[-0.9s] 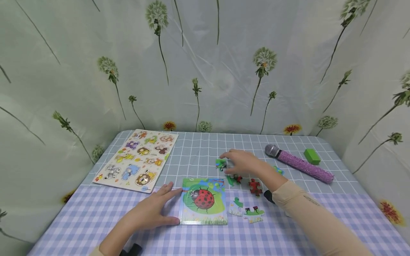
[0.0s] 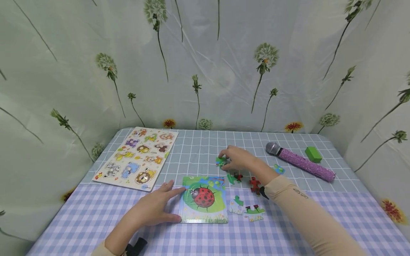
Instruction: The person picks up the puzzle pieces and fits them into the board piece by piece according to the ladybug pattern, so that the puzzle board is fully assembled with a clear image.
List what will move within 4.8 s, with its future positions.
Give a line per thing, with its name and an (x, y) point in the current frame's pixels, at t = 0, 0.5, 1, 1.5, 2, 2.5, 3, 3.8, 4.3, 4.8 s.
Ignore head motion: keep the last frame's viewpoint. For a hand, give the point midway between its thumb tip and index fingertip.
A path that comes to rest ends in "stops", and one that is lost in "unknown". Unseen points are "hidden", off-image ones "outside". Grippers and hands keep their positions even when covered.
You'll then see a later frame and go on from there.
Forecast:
green corner puzzle piece with ladybug eyes: (222, 162) (222, 163) (221, 163) (221, 164) (215, 168) (211, 175) (201, 183) (194, 186) (192, 184) (191, 183)
right hand: (218, 165) (219, 165) (219, 164) (219, 164) (213, 168) (209, 176) (203, 183) (198, 188) (195, 188) (194, 188)

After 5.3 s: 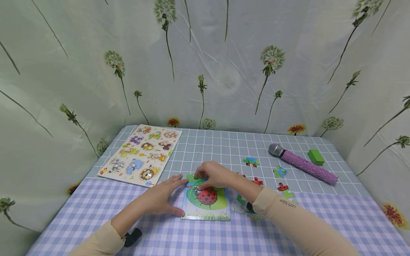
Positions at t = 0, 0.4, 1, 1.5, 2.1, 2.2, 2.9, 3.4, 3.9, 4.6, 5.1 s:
right hand: (195, 186) (193, 186) (194, 183) (213, 161) (243, 154) (246, 156) (248, 162) stops

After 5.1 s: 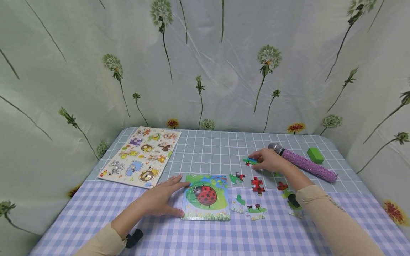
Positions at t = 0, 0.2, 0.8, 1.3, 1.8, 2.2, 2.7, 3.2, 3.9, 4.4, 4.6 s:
blue, green and red edge puzzle piece: (250, 162) (250, 163) (244, 162) (232, 167) (217, 175) (210, 181) (207, 183) stops
right hand: (249, 163) (250, 164) (243, 164) (230, 168) (216, 177) (208, 183) (205, 186) stops

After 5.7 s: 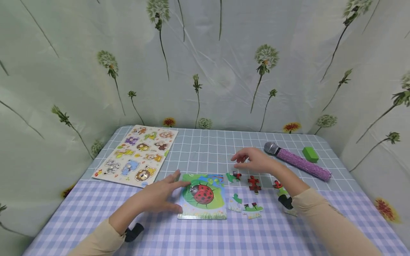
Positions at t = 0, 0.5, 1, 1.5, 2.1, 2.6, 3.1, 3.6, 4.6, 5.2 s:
green and blue corner puzzle piece: (275, 170) (275, 170) (275, 170) (276, 169) (275, 170) (275, 170) (275, 169) (274, 169) (252, 169) (233, 175)
right hand: (232, 165) (251, 159) (267, 163) (275, 169) (275, 172) (275, 172) (275, 171) (274, 171) (250, 170) (232, 176)

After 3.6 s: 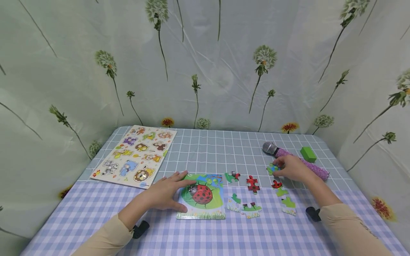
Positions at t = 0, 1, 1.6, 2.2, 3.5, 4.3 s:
green and blue corner puzzle piece: (273, 169) (250, 169) (232, 175) (219, 179) (216, 182) (216, 182)
right hand: (273, 171) (249, 170) (231, 176) (217, 182) (212, 185) (211, 186)

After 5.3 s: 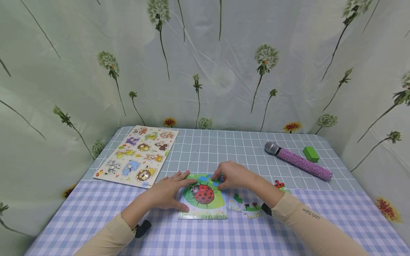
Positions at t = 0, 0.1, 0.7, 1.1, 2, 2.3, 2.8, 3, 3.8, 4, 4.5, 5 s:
right hand: (214, 187) (214, 187) (213, 187) (213, 187) (228, 171) (235, 173) (234, 177) stops

